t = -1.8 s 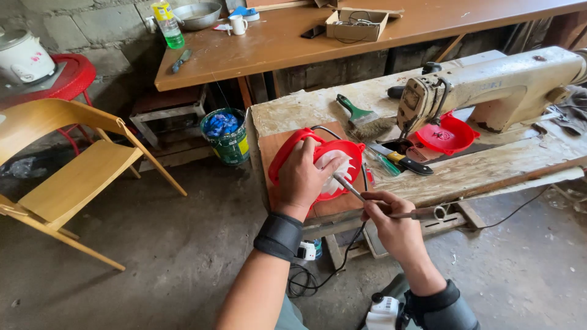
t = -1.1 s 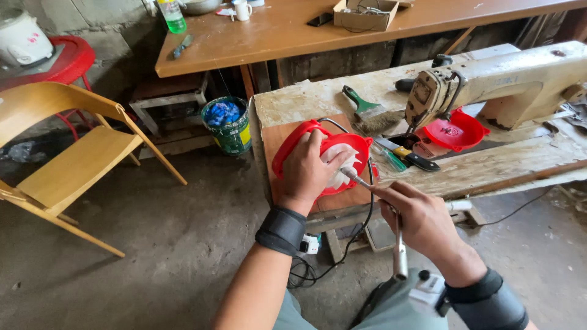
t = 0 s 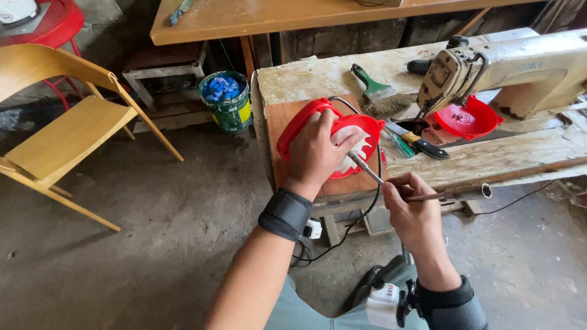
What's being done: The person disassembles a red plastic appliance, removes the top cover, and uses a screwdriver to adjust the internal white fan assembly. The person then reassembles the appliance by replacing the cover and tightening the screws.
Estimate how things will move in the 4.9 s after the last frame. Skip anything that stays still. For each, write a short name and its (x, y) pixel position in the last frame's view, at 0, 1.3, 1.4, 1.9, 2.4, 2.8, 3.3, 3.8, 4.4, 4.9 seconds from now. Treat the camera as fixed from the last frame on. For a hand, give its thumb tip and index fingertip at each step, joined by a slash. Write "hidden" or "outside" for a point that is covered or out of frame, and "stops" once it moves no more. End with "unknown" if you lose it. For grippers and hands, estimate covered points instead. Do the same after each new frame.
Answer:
Y-shaped metal socket wrench: (396, 198) (396, 194) (394, 195) (396, 185) (403, 200) (395, 195) (392, 198) (395, 188) (399, 197) (391, 197)
right hand: (386, 185)/(387, 189) (388, 181)/(381, 180) (386, 182)/(379, 182) (391, 197)/(377, 178) (394, 191)/(394, 197) (388, 184)/(387, 191) (389, 186)/(388, 193) (382, 184)/(383, 182) (394, 191)/(390, 186) (387, 189)/(381, 188)

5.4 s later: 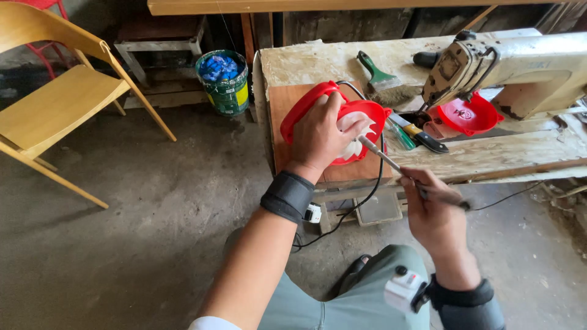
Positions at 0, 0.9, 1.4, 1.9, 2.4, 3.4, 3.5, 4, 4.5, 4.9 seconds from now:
Y-shaped metal socket wrench: (415, 183) (400, 187) (410, 183) (403, 189) (399, 187) (400, 187) (399, 187) (405, 174) (401, 190) (397, 189)
right hand: (408, 183)/(403, 171) (398, 181)/(392, 179) (405, 188)/(401, 175) (398, 182)/(394, 180) (397, 179)/(393, 178) (395, 180)/(390, 177) (396, 178)/(391, 176) (402, 181)/(394, 166) (397, 181)/(391, 179) (395, 178)/(388, 176)

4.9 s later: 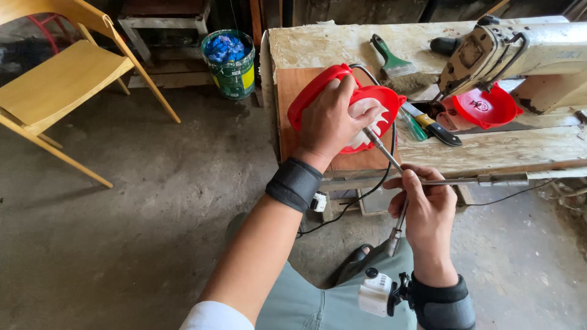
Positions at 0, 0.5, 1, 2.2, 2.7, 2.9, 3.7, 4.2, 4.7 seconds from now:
right hand: (409, 171)/(402, 168) (410, 172)/(405, 164) (408, 172)/(402, 169) (408, 168)/(403, 169) (416, 168)/(414, 164) (410, 173)/(404, 173) (411, 165)/(404, 167) (410, 165)/(405, 169) (400, 162)/(396, 167)

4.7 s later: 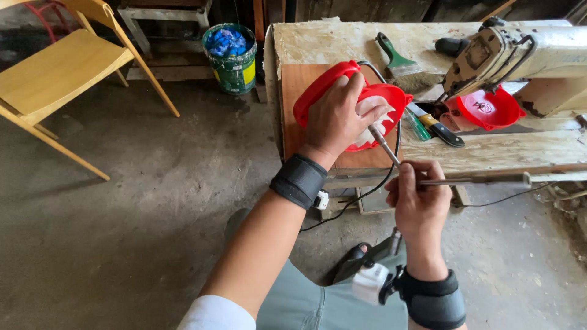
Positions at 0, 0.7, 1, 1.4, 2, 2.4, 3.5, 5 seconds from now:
red plastic blower with white fan: (351, 106) outside outside (408, 9) (413, 45) (424, 51) (422, 52) (416, 59)
Y-shaped metal socket wrench: (411, 182) (514, 256) outside outside (513, 138) (510, 131) (504, 137) (494, 146)
left hand: (388, 107)/(362, 77) (419, 60)/(390, 38) (438, 39)/outside (378, 96)/(369, 71) (407, 109)/(388, 96) (411, 116)/(392, 100) (408, 117)/(392, 101) (408, 118)/(388, 104)
right hand: (408, 164)/(403, 169) (469, 233)/(471, 221) (530, 228)/(535, 216) (508, 169)/(503, 176) (472, 164)/(461, 176) (458, 165)/(447, 172) (452, 168)/(443, 175) (446, 177)/(442, 182)

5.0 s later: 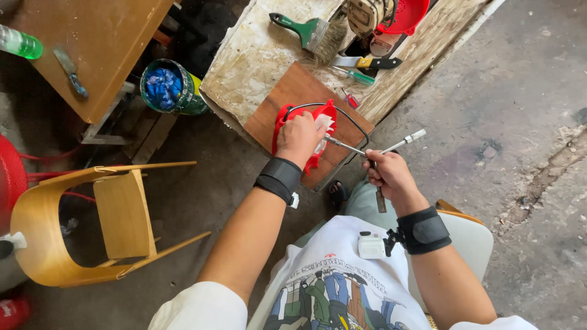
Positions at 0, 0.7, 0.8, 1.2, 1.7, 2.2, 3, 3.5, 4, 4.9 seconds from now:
red plastic blower with white fan: (304, 134) (304, 135) (304, 134) (302, 134) (301, 137) (293, 132) (263, 151) (271, 159) stops
Y-shaped metal socket wrench: (373, 159) (376, 151) (382, 152) (374, 155) (374, 153) (396, 125) (328, 75) (324, 78) stops
left hand: (325, 127)/(308, 125) (325, 125)/(308, 124) (325, 125)/(307, 123) (325, 125)/(307, 123) (324, 126)/(308, 124) (324, 126)/(304, 121) (270, 123)/(262, 131) (265, 118)/(271, 133) (253, 115)/(263, 126) (242, 141)/(252, 146)
right hand: (369, 151)/(369, 158) (371, 153)/(368, 147) (374, 147)/(373, 149) (368, 148)/(368, 154) (367, 146)/(368, 153) (384, 123)/(384, 122) (335, 79)/(334, 85) (329, 176)/(314, 167) (307, 193)/(293, 160) (299, 185)/(279, 153)

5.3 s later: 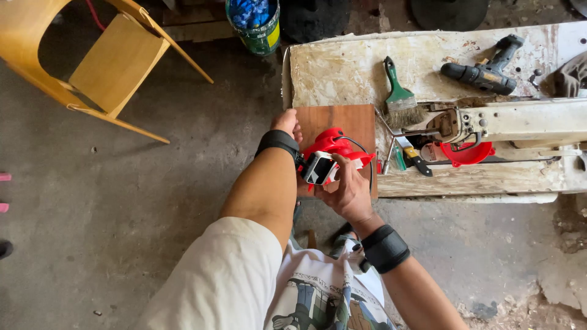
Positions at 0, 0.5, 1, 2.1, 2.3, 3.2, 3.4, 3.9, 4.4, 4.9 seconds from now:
red plastic blower with white fan: (336, 151) (336, 151) (358, 151) (354, 150) (354, 155) (368, 158) (369, 157) (367, 156) (369, 152) (371, 158)
Y-shaped metal socket wrench: (394, 136) (394, 136) (394, 136) (425, 151) (440, 203) (389, 213) (390, 211) (392, 207) (409, 197) (403, 197)
left hand: (294, 110)/(296, 121) (317, 100)/(310, 103) (349, 159)/(353, 129) (353, 170)/(353, 153) (361, 177)/(360, 151) (369, 160)/(369, 140) (370, 162)/(371, 139) (368, 161)/(369, 141) (372, 151)/(367, 131) (367, 155)/(365, 131)
right hand: (317, 187)/(333, 154) (346, 187)/(354, 168) (395, 189)/(399, 185) (422, 155)/(421, 152) (433, 197)/(435, 192) (385, 205)/(383, 206) (385, 202)/(383, 203) (385, 205)/(386, 197) (402, 192)/(402, 189) (401, 186)/(396, 193)

